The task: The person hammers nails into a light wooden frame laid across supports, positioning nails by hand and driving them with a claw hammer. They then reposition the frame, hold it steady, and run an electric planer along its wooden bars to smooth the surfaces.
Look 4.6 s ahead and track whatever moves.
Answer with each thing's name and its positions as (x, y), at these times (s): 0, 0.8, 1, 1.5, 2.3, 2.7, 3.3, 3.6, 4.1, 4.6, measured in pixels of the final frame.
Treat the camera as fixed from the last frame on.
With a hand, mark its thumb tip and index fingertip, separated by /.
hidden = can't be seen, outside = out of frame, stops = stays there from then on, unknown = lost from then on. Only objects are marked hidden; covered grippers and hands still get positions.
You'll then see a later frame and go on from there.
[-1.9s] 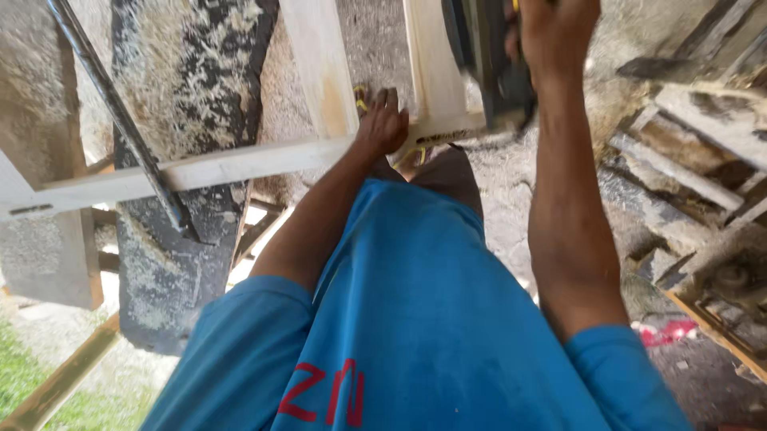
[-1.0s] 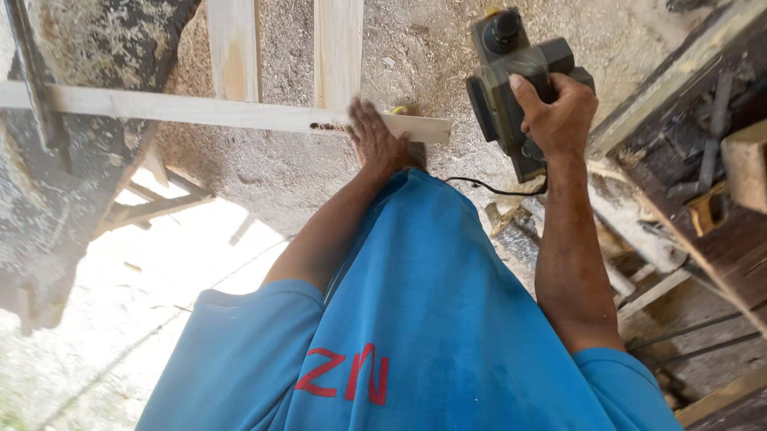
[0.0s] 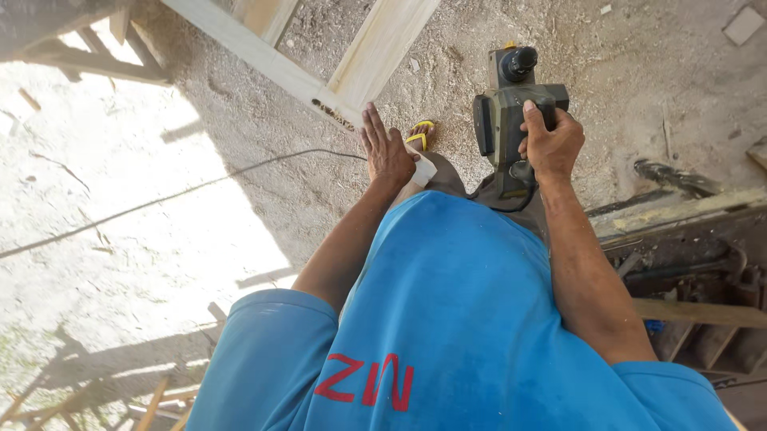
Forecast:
dark electric hand planer: (519, 122) (618, 48) (688, 15) outside outside outside outside outside outside outside
black power cord: (216, 182) (216, 182) (216, 182) (216, 182) (216, 182) (216, 182) outside outside outside outside
left hand: (417, 157)/(395, 138) (507, 114)/(490, 105) (543, 90)/(522, 80) outside outside outside outside outside (569, 7)/(564, 17) outside
right hand: (527, 103)/(526, 124) (620, 40)/(616, 57) (687, 4)/(680, 25) outside outside outside outside outside outside outside

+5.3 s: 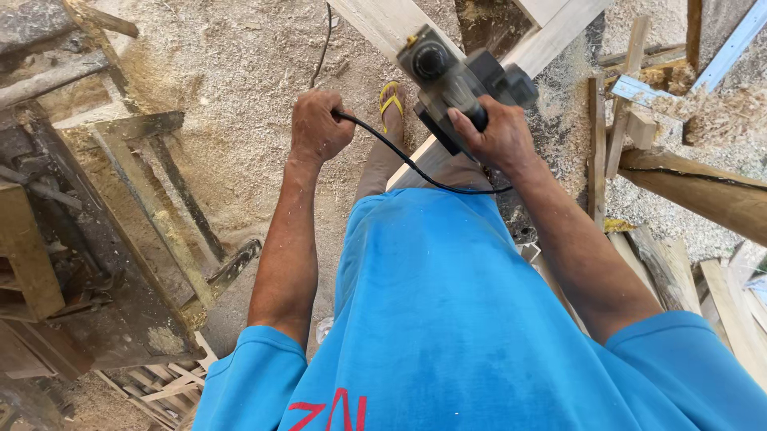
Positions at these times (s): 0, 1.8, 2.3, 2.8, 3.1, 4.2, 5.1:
dark electric hand planer: (465, 91) (426, 59) (535, 142) (576, 125) (546, 116) (467, 65) hidden
black power cord: (386, 142) (383, 129) (452, 166) (468, 163) (468, 169) (421, 148) (392, 115)
left hand: (343, 110)/(335, 119) (351, 96)/(341, 108) (427, 135)/(411, 124) (457, 142)/(465, 91) (440, 151)/(414, 155) (411, 124)/(388, 132) (376, 80)/(361, 90)
right hand: (452, 113)/(471, 119) (416, 35)/(420, 39) (548, 146)/(550, 160) (597, 121)/(583, 149) (547, 136)/(551, 145) (465, 78)/(486, 93) unknown

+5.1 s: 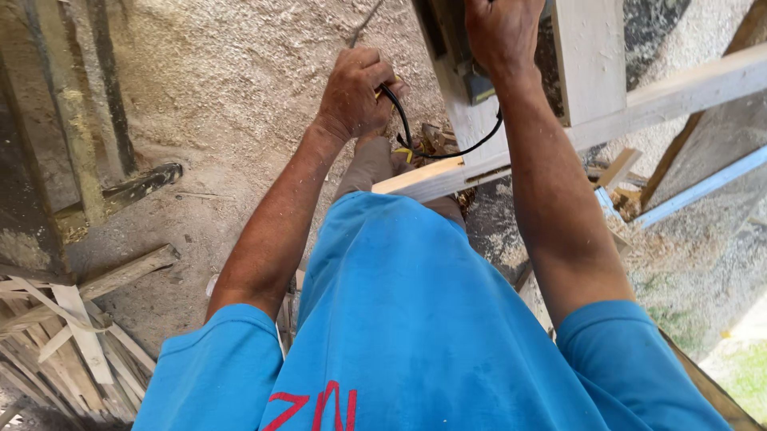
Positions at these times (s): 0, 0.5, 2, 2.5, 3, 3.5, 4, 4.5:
dark electric hand planer: hidden hidden (446, 24) (466, 24) (489, 24) (513, 24) (527, 96) (546, 60)
black power cord: (405, 127) (396, 155) (392, 114) (383, 77) (378, 118) (380, 124) (390, 146) (376, 83)
left hand: (407, 87)/(388, 89) (394, 110)/(376, 111) (392, 74)/(375, 78) (374, 35)/(359, 39) (361, 75)/(349, 76) (364, 63)/(356, 61) (386, 87)/(379, 81) (372, 2)/outside

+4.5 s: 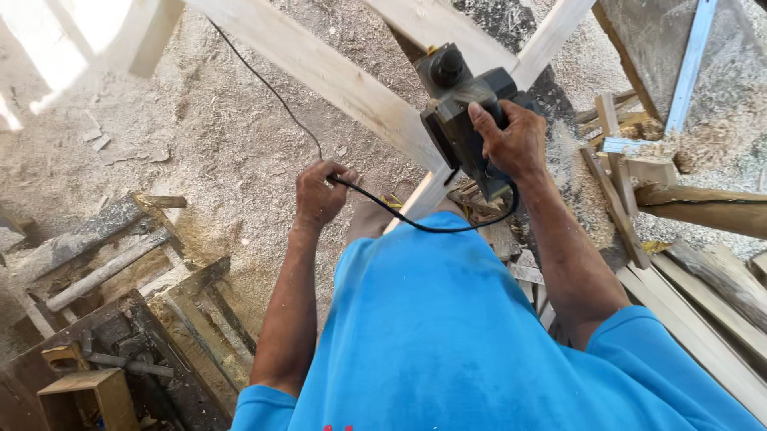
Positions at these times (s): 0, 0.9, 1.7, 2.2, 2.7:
dark electric hand planer: (472, 117) (552, 116) (506, 63) (470, 15) hidden
black power cord: (388, 210) (451, 178) (444, 145) (432, 129) (412, 138)
left hand: (352, 172)/(345, 174) (418, 145)/(404, 150) (410, 122)/(398, 127) (402, 107)/(393, 114) (386, 116)/(374, 130)
right hand: (472, 109)/(482, 125) (548, 112)/(556, 129) (504, 82)/(523, 90) (458, 21)/(475, 34) unknown

